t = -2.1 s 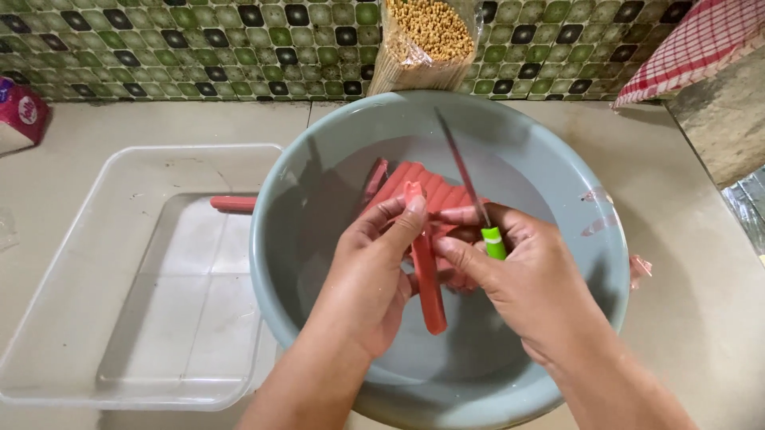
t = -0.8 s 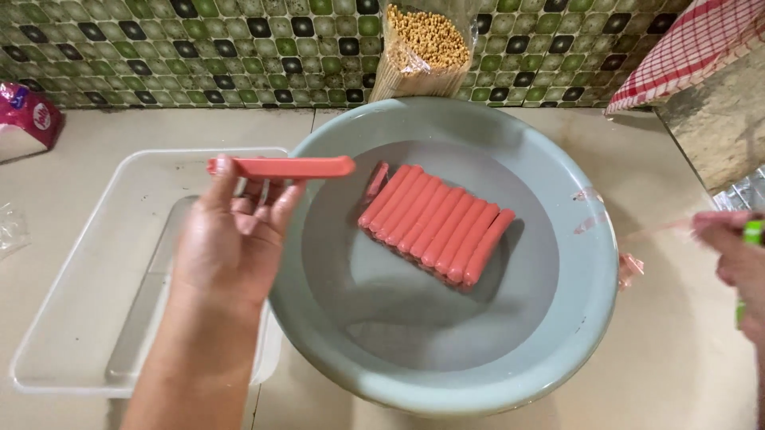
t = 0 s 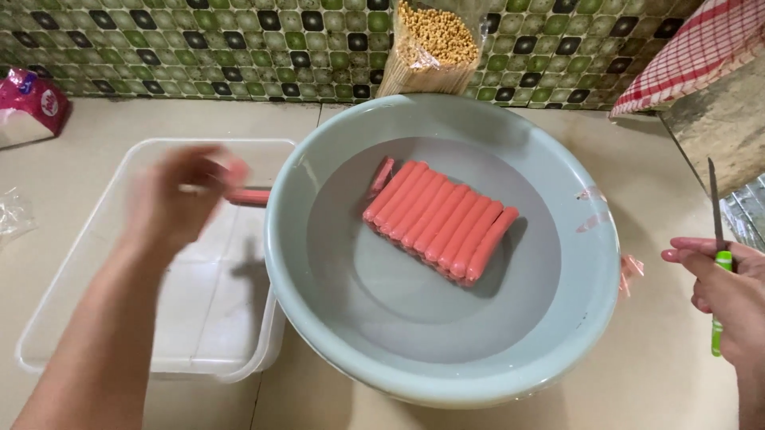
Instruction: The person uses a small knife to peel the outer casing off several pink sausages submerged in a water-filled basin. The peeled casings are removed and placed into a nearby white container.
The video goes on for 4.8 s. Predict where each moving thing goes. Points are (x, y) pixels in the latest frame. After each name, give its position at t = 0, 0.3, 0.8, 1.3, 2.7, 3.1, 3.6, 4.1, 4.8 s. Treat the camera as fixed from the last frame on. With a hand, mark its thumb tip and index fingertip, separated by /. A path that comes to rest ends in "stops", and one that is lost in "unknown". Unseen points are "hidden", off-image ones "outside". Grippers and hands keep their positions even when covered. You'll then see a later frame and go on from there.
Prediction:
green-handled knife: (722, 253) (723, 255) (717, 258) (664, 216) (539, 222) (519, 216) (539, 211) (548, 208) (471, 225)
pink sausage: (229, 174) (240, 180) (254, 188) (256, 197) stops
pink sausage: (388, 191) (388, 191) (388, 191) (403, 179) (428, 113) (464, 194) (473, 218) (476, 227) (427, 173)
translucent sausage casing: hidden hidden hidden hidden (415, 155) (460, 204) (482, 221) (486, 225) (430, 155)
left hand: (222, 180)/(233, 169) (265, 212)/(281, 198) (262, 184)/(246, 172) (377, 206)/(394, 163) (414, 106)/(416, 139) (462, 183)/(451, 194) (476, 224)/(450, 248) (476, 237)/(483, 230) (420, 170)/(429, 179)
right hand: (682, 254)/(677, 243) (683, 252)/(676, 245) (676, 252)/(669, 246) (620, 211)/(608, 202) (508, 232)/(494, 230) (479, 211)/(476, 213) (502, 201)/(497, 234) (507, 209)/(517, 226) (491, 230)/(465, 244)

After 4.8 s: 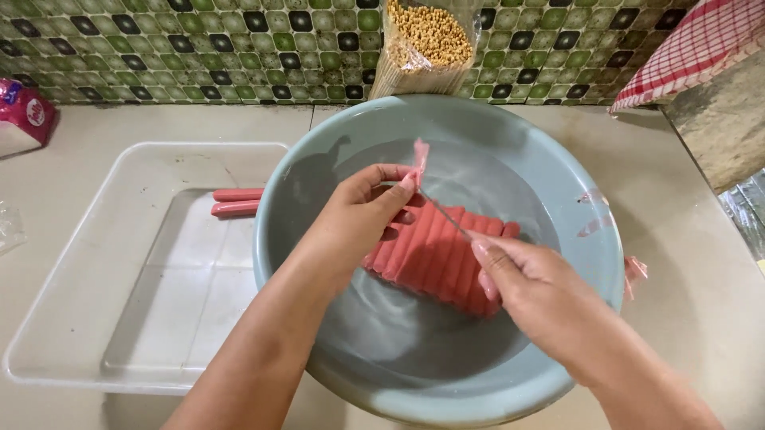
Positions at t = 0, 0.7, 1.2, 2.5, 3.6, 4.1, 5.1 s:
green-handled knife: (464, 233) (465, 234) (496, 196) (517, 207) (511, 201) (520, 214) (536, 226)
pink sausage: (404, 195) (404, 193) (455, 233) (442, 233) (453, 222) (438, 220) (437, 202)
translucent sausage casing: (420, 161) (427, 192) (483, 218) (457, 202) (466, 217) (457, 224) (471, 208)
left hand: (410, 177)/(420, 185) (411, 192)/(425, 171) (466, 246)/(431, 167) (442, 191)/(451, 206) (456, 202)/(452, 213) (425, 185)/(426, 193) (388, 196)/(400, 208)
right hand: (484, 239)/(459, 252) (477, 240)/(491, 284) (505, 202)/(499, 245) (476, 198)/(479, 211) (464, 222)/(467, 202) (481, 224)/(476, 226) (500, 206)/(494, 215)

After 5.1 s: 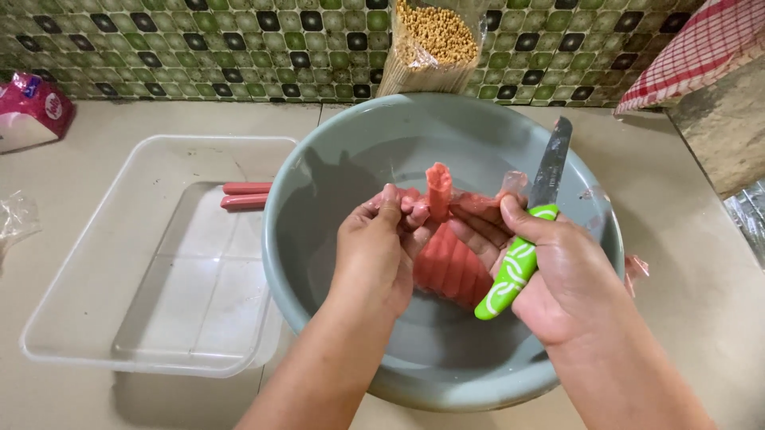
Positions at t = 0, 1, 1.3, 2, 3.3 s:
green-handled knife: (534, 217) (545, 218) (548, 221) (520, 208) (698, 248)
pink sausage: (439, 196) (426, 198) (404, 181) (422, 191) (196, 168)
translucent sausage casing: (472, 201) (483, 204) (477, 200) (468, 200) (650, 257)
left hand: (391, 189)/(403, 201) (452, 195)/(453, 187) (396, 164)/(404, 164) (418, 171)/(432, 194) (194, 134)/(220, 153)
right hand: (500, 199)/(494, 207) (504, 204)/(501, 203) (513, 205)/(510, 206) (475, 194)/(471, 197) (664, 254)/(653, 254)

